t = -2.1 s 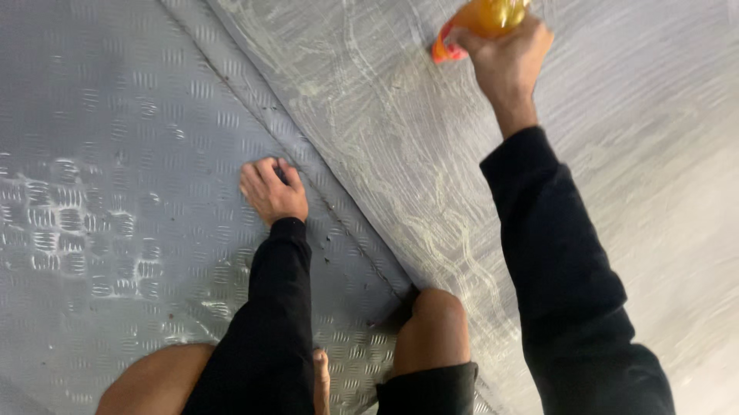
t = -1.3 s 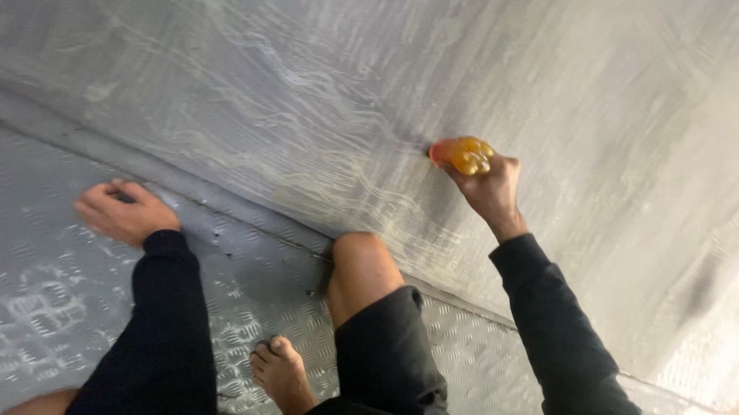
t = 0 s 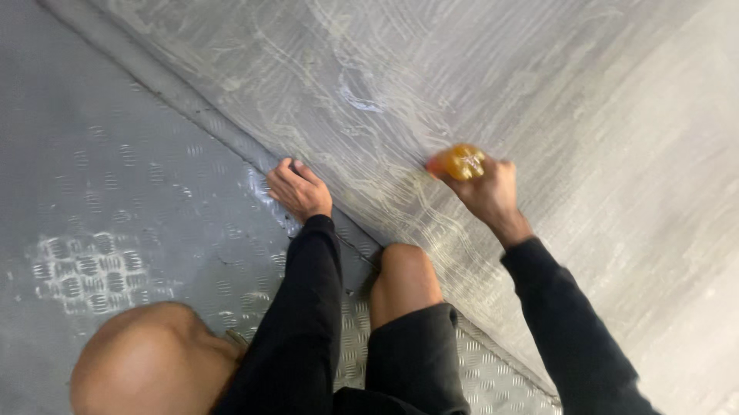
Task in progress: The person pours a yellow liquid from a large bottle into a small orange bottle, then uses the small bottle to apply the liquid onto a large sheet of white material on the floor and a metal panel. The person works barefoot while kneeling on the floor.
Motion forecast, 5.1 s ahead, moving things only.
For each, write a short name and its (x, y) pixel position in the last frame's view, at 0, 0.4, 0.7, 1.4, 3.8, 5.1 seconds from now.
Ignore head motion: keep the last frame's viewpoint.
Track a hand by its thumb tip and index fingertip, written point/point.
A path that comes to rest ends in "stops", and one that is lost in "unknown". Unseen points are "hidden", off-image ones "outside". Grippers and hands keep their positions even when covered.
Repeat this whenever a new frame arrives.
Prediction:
small orange plastic bottle with red cap and label: (457, 163) (536, 200) outside (530, 110) outside outside
right hand: (439, 175)/(454, 152) (513, 205)/(531, 184) outside (510, 116)/(528, 97) outside outside

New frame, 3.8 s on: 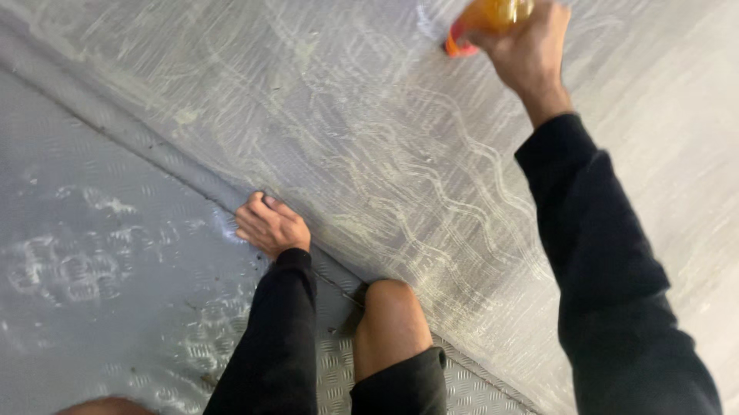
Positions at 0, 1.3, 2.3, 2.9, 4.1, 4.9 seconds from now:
small orange plastic bottle with red cap and label: (485, 20) outside outside (573, 65) outside (655, 174)
right hand: (467, 24)/outside (409, 11)/outside outside (548, 79)/(572, 55) outside (632, 186)/(655, 177)

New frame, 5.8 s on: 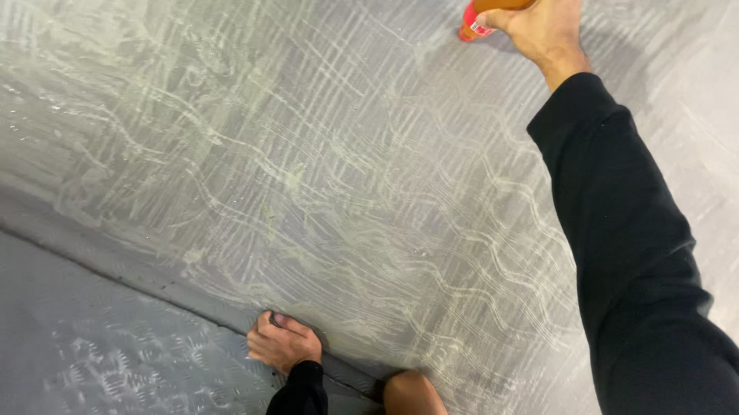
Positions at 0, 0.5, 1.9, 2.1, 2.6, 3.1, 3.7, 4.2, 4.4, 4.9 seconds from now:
small orange plastic bottle with red cap and label: (490, 10) (632, 129) (491, 3) (557, 32) (685, 209) (666, 406) outside hidden hidden hidden
left hand: (278, 316)/(266, 314) (271, 312)/(263, 312) (274, 315)/(264, 316) (272, 316)/(262, 319) (265, 312)/(256, 315) (433, 399)/(425, 383) outside unknown
right hand: (476, 35)/outside (602, 151)/(623, 136) (506, 14)/outside (549, 43)/(572, 14) (662, 220)/(688, 212) outside/(663, 384) outside unknown

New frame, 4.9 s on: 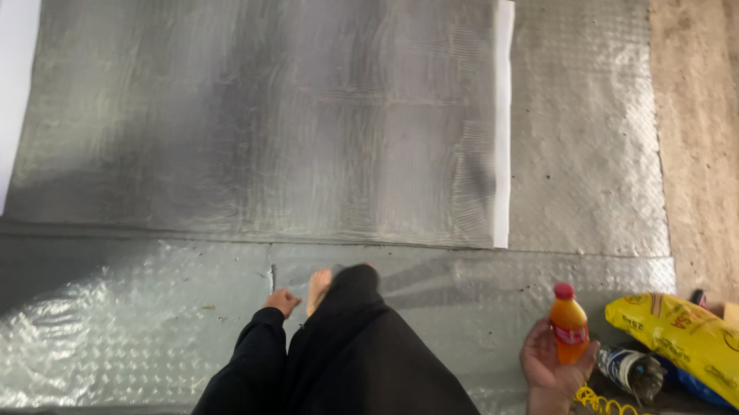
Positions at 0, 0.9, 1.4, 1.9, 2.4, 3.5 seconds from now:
small orange plastic bottle with red cap and label: (568, 325) (724, 314) outside outside outside outside
left hand: (305, 291)/(295, 292) (653, 178)/(642, 177) outside outside outside outside
right hand: (601, 343)/(570, 315) outside/(732, 303) outside outside outside outside

